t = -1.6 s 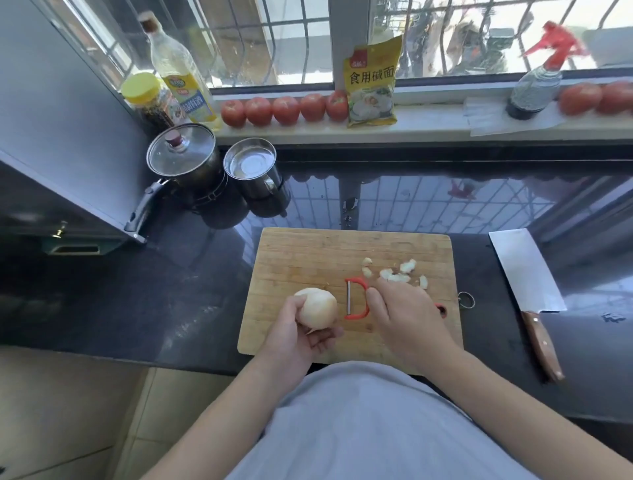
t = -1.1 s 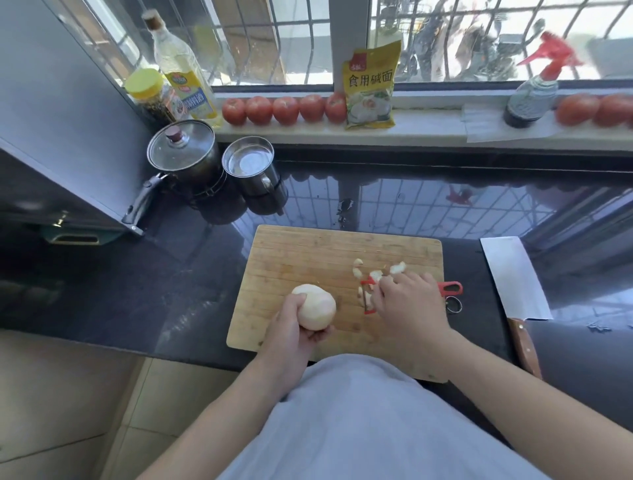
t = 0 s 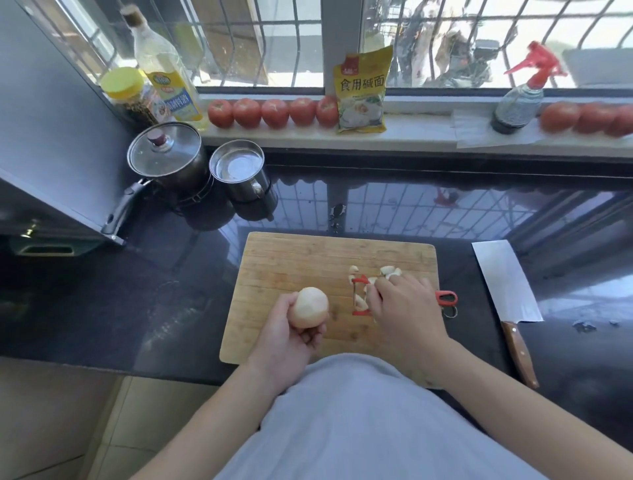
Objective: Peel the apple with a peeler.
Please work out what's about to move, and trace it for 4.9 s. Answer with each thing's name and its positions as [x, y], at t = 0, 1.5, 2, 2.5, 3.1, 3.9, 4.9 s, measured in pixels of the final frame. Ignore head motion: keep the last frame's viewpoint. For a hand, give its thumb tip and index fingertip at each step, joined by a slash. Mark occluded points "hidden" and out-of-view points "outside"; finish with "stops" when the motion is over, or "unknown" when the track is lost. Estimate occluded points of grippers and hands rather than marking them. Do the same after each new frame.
partly peeled apple: [310, 307] [314, 317] [311, 324] [306, 311] [311, 311] [311, 312] [310, 307]
red peeler: [367, 295] [341, 321] [335, 324] [392, 291] [394, 295] [383, 283] [383, 294]
left hand: [302, 296]/[321, 302] [312, 303]/[337, 308] [309, 306]/[327, 311] [305, 298]/[321, 303] [310, 299]/[329, 311] [309, 300]/[327, 311] [309, 297]/[321, 294]
right hand: [376, 282]/[385, 303] [352, 299]/[370, 318] [342, 301]/[359, 318] [412, 292]/[406, 293] [407, 287]/[408, 302] [388, 269]/[401, 288] [386, 276]/[401, 294]

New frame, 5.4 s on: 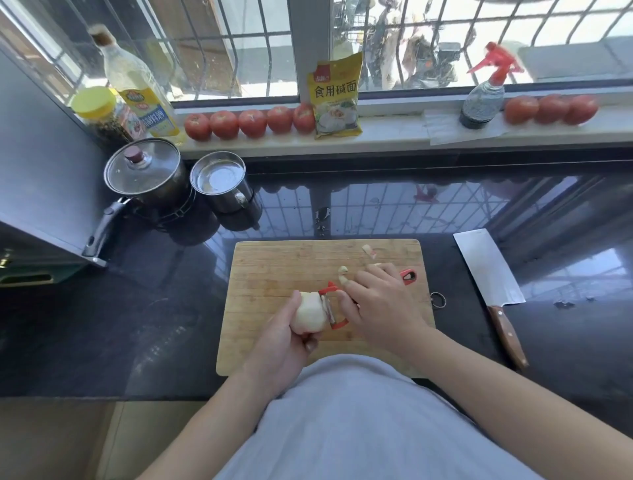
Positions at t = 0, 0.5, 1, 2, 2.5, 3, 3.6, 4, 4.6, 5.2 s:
red peeler: [340, 303] [358, 294] [338, 304] [377, 287] [343, 296] [354, 293] [380, 285] [361, 280] [345, 292] [347, 299]
left hand: [300, 290]/[322, 300] [306, 300]/[318, 293] [311, 292]/[322, 295] [295, 293]/[314, 302] [306, 293]/[321, 293] [304, 293]/[318, 287] [301, 287]/[314, 287] [305, 287]/[324, 293] [312, 289]/[318, 286] [307, 294]/[318, 288]
right hand: [343, 282]/[354, 292] [365, 277]/[376, 298] [341, 283]/[355, 296] [385, 275]/[395, 298] [347, 277]/[360, 290] [354, 272]/[369, 286] [377, 273]/[390, 282] [368, 263]/[380, 280] [348, 271]/[363, 288] [353, 278]/[368, 297]

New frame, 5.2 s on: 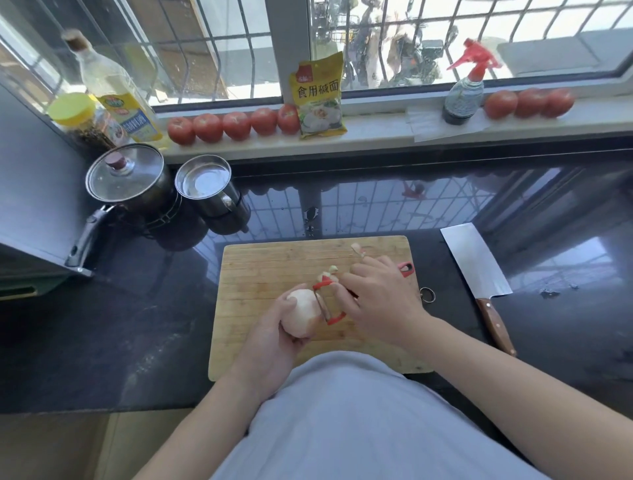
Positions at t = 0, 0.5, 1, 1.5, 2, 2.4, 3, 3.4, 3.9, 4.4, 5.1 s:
red peeler: [335, 298] [362, 290] [380, 293] [340, 302] [320, 308] [355, 299] [329, 308] [353, 300] [329, 307] [314, 311] [358, 291]
left hand: [295, 295]/[307, 288] [306, 302]/[305, 299] [284, 286]/[302, 301] [290, 284]/[308, 299] [292, 285]/[316, 298] [282, 286]/[300, 302] [285, 287]/[312, 300] [287, 290]/[307, 303] [288, 285]/[308, 301] [291, 281]/[302, 297] [294, 284]/[313, 303]
right hand: [341, 276]/[357, 295] [363, 280]/[380, 294] [394, 293]/[390, 297] [346, 283]/[357, 301] [326, 284]/[335, 289] [359, 287]/[372, 299] [336, 288]/[346, 300] [359, 290]/[368, 297] [334, 286]/[343, 295] [321, 288]/[340, 303] [361, 277]/[374, 294]

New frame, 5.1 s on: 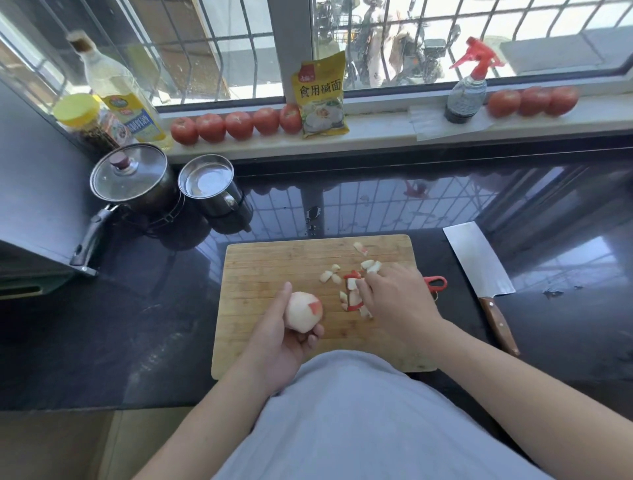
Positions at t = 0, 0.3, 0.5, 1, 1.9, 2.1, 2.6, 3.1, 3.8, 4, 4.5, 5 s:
red peeler: [360, 290] [322, 311] [322, 311] [362, 289] [320, 305] [361, 291] [386, 279] [315, 310] [378, 286] [373, 278] [325, 310] [361, 288]
left hand: [296, 282]/[315, 302] [298, 285]/[315, 300] [303, 288]/[314, 299] [292, 292]/[317, 308] [293, 291]/[309, 300] [297, 293]/[312, 309] [295, 290]/[319, 304] [307, 298]/[321, 312] [303, 297]/[319, 312] [303, 296]/[322, 312] [302, 289]/[317, 300] [307, 293]/[315, 299]
right hand: [363, 275]/[376, 293] [325, 287]/[345, 301] [328, 287]/[346, 299] [370, 278]/[383, 291] [322, 283]/[340, 295] [369, 285]/[377, 292] [398, 272]/[398, 282] [318, 282]/[340, 297] [387, 276]/[395, 286] [381, 269]/[385, 280] [326, 285]/[347, 297] [362, 274]/[379, 288]

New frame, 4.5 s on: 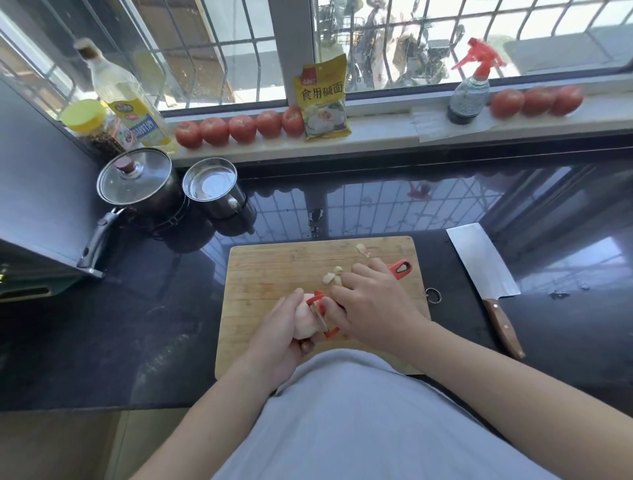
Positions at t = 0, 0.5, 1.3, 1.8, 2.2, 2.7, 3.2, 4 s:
partly peeled apple: [307, 317] [310, 320] [309, 316] [308, 315] [303, 312] [308, 312] [298, 307] [308, 312]
red peeler: [326, 312] [363, 290] [358, 284] [348, 282] [371, 290] [342, 303] [372, 291] [355, 295]
left hand: [304, 291]/[319, 302] [309, 295]/[317, 301] [307, 294]/[319, 305] [303, 293]/[318, 294] [300, 293]/[315, 290] [310, 300]/[315, 290] [294, 293]/[311, 291] [301, 285]/[317, 300]
right hand: [328, 286]/[349, 299] [364, 276]/[381, 289] [350, 271]/[352, 292] [330, 299]/[335, 309] [376, 305]/[368, 292] [351, 297]/[343, 289] [385, 302]/[382, 289] [366, 287]/[366, 289]

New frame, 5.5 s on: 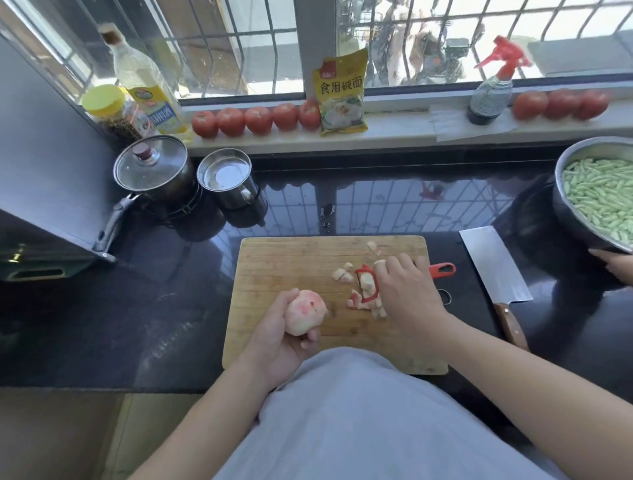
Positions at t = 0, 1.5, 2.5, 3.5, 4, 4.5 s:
partly peeled apple: [305, 312] [302, 306] [316, 312] [298, 317] [284, 327] [291, 315]
red peeler: [375, 282] [393, 263] [385, 289] [405, 290] [408, 321] [416, 290]
left hand: [302, 293]/[319, 305] [303, 292]/[324, 288] [312, 288]/[324, 299] [290, 293]/[309, 303] [275, 309]/[298, 315] [281, 296]/[309, 303]
right hand: [396, 285]/[391, 285] [399, 270]/[391, 259] [407, 293]/[397, 285] [396, 296]/[388, 292] [405, 328]/[412, 336] [418, 304]/[414, 299]

